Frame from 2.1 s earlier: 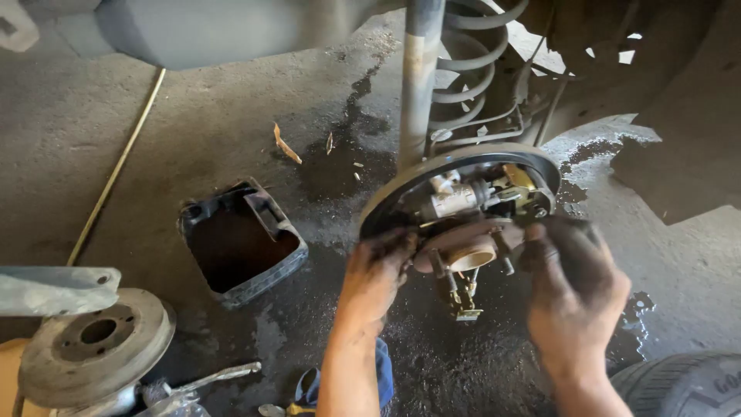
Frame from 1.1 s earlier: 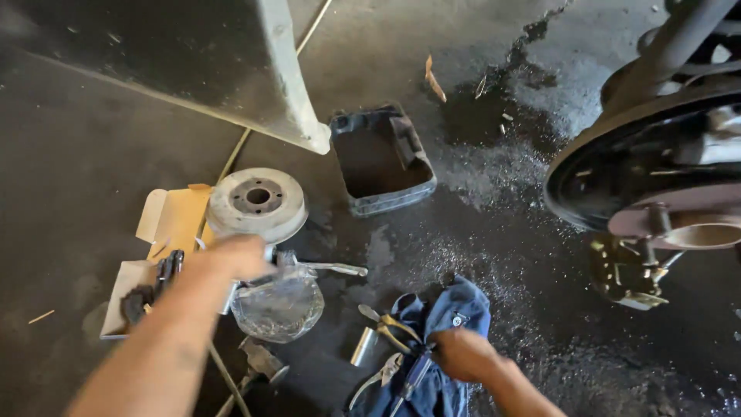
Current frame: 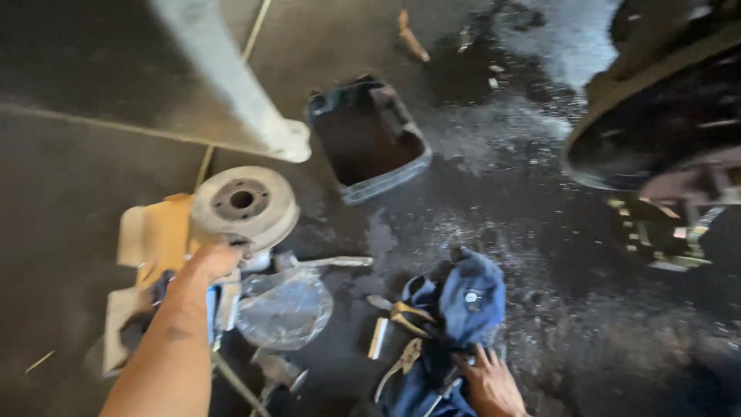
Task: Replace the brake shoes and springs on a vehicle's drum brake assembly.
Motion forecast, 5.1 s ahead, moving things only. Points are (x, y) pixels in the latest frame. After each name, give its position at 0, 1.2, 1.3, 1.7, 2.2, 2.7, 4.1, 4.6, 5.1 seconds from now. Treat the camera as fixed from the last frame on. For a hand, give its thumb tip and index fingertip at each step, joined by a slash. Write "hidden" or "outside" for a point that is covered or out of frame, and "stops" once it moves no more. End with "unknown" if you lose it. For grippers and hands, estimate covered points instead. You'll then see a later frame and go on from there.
gold brake shoe with lever: (658, 237) (658, 237) (658, 237) (617, 240) (590, 250) (577, 243) (624, 253) (614, 251) (627, 243)
left hand: (249, 248)/(240, 255) (609, 306)/(630, 219) (595, 283)/(641, 211) (596, 254)/(587, 214) (550, 229)/(546, 225) (539, 230)/(545, 215) (554, 263)/(554, 212) (571, 263)/(568, 215) (555, 264)/(546, 203)
right hand: (470, 379)/(454, 354) (697, 317)/(700, 259) (684, 328)/(674, 267) (663, 336)/(655, 269) (684, 319)/(670, 277) (621, 270)/(620, 230) (664, 275)/(623, 262) outside/(717, 285) outside/(710, 290)

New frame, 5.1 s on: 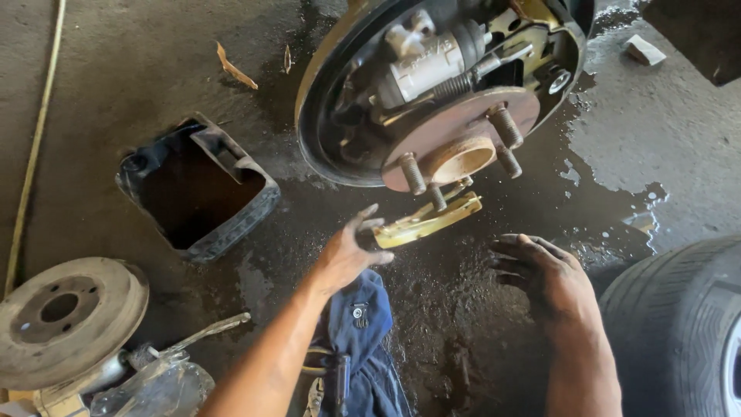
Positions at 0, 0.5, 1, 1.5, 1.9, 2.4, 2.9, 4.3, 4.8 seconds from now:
gold brake shoe with lever: (425, 224) (432, 234) (432, 234) (432, 234) (432, 234) (432, 234) (432, 234) (357, 260) (349, 254)
left hand: (390, 257)/(372, 202) (291, 286)/(288, 261) (285, 386)/(292, 363) outside/(374, 403) (361, 411)/(355, 412) (360, 416)/(354, 414) (341, 367)/(347, 303) (365, 236)/(358, 246) (358, 235)/(355, 240)
right hand: (527, 240)/(503, 241) (464, 339)/(431, 325) (407, 359)/(387, 337) (384, 332)/(383, 324) (373, 333)/(371, 318) (359, 307)/(357, 299) (517, 233)/(519, 222) (427, 253)/(420, 246) (426, 248)/(418, 240)

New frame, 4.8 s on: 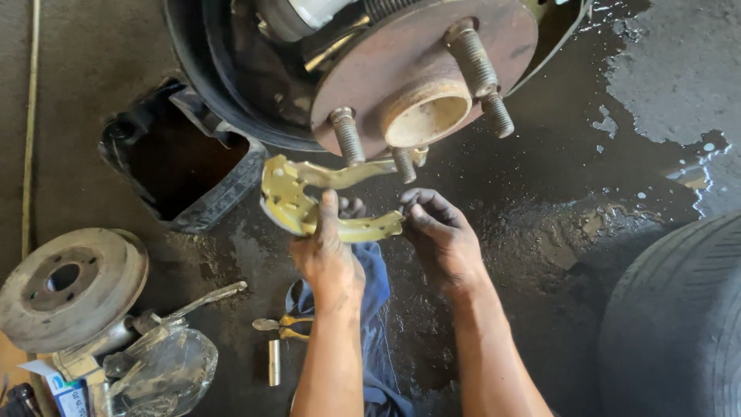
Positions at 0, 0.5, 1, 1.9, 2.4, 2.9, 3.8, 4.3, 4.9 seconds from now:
gold brake shoe with lever: (307, 217) (260, 195) (253, 190) (291, 158) (330, 186) (340, 205) (340, 211) (374, 194) (375, 189)
small dark brake spring: (401, 211) (359, 202) (351, 185) hidden hidden hidden hidden hidden hidden
left hand: (327, 193)/(328, 199) (291, 172)/(255, 161) (295, 175)/(234, 160) (291, 181)/(254, 170) (399, 188)/(359, 161) (405, 185)/(353, 170) (399, 175)/(366, 171) (382, 190)/(378, 178) (341, 220)/(323, 205)
right hand: (412, 206)/(404, 197) (365, 203)/(357, 192) (360, 186)/(349, 174) (435, 157)/(428, 139) (463, 140)/(461, 120) (463, 131)/(456, 116) (453, 131)/(458, 109) (444, 158)/(447, 139) (448, 167)/(437, 142)

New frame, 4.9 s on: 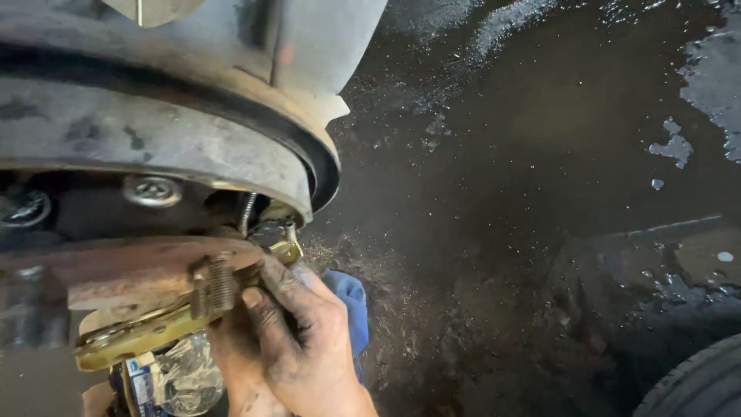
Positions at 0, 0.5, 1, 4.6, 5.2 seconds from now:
gold brake shoe with lever: (156, 328) (139, 351) (159, 316) (174, 273) (192, 261)
left hand: (246, 289)/(244, 264) (221, 290)/(246, 264) (239, 279)/(221, 241) (205, 287)/(200, 253) (227, 285)/(236, 251)
right hand: (250, 299)/(242, 265) (259, 334)/(239, 330) (284, 254)/(295, 222) (274, 229)/(279, 212) (286, 256)/(304, 223)

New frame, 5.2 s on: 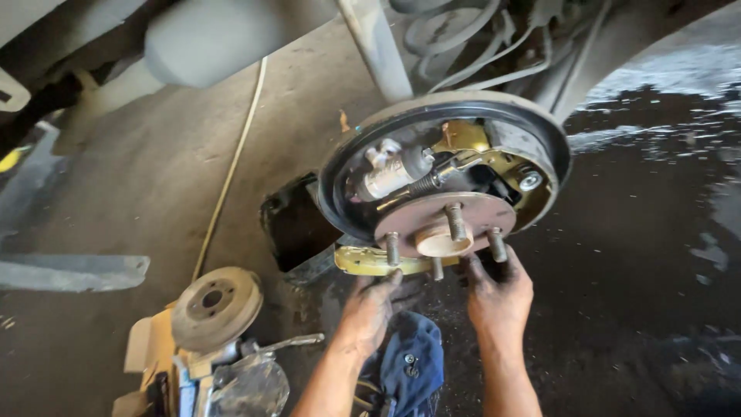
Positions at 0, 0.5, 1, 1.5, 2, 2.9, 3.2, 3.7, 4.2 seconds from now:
gold brake shoe with lever: (380, 263) (372, 266) (371, 260) (368, 259) (368, 248) (395, 258) (399, 251) (390, 244) (388, 239)
left hand: (396, 284)/(394, 264) (381, 282)/(383, 264) (381, 276)/(387, 260) (380, 275)/(383, 266) (380, 270)/(385, 261) (356, 288)/(353, 284) (354, 274)/(355, 241) (350, 260)/(335, 239) (348, 250)/(319, 222)
right hand: (469, 259)/(478, 241) (464, 254)/(466, 247) (464, 248)/(468, 237) (475, 249)/(477, 233) (468, 249)/(467, 255) (461, 265)/(470, 250) (454, 257)/(465, 245) (448, 249)/(460, 242) (471, 261)/(464, 243)

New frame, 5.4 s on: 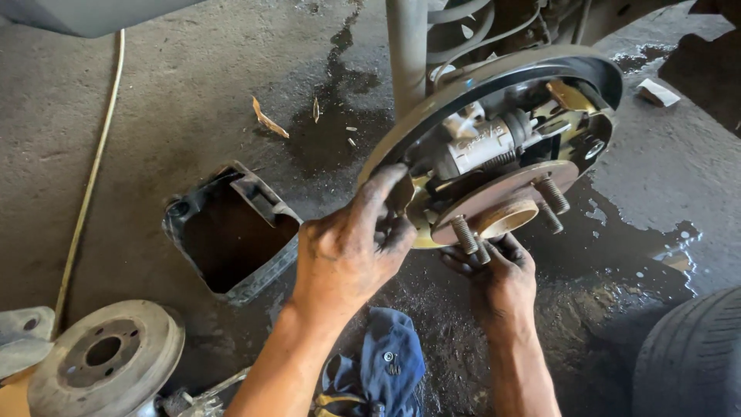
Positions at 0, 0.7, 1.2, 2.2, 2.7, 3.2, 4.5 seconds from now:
gold brake shoe with lever: (419, 218) (419, 216) (421, 215) (407, 216) (394, 222) (395, 246) (402, 201)
left hand: (401, 212)/(393, 169) (396, 209)/(396, 169) (398, 206)/(401, 169) (404, 219)/(418, 166) (383, 242)/(371, 195) (375, 256)/(347, 230) (385, 204)/(381, 164)
right hand: (488, 242)/(482, 237) (488, 233)/(466, 230) (487, 234)/(467, 225) (485, 219)/(468, 217) (477, 220)/(462, 232) (476, 225)/(467, 249) (457, 230)/(446, 233)

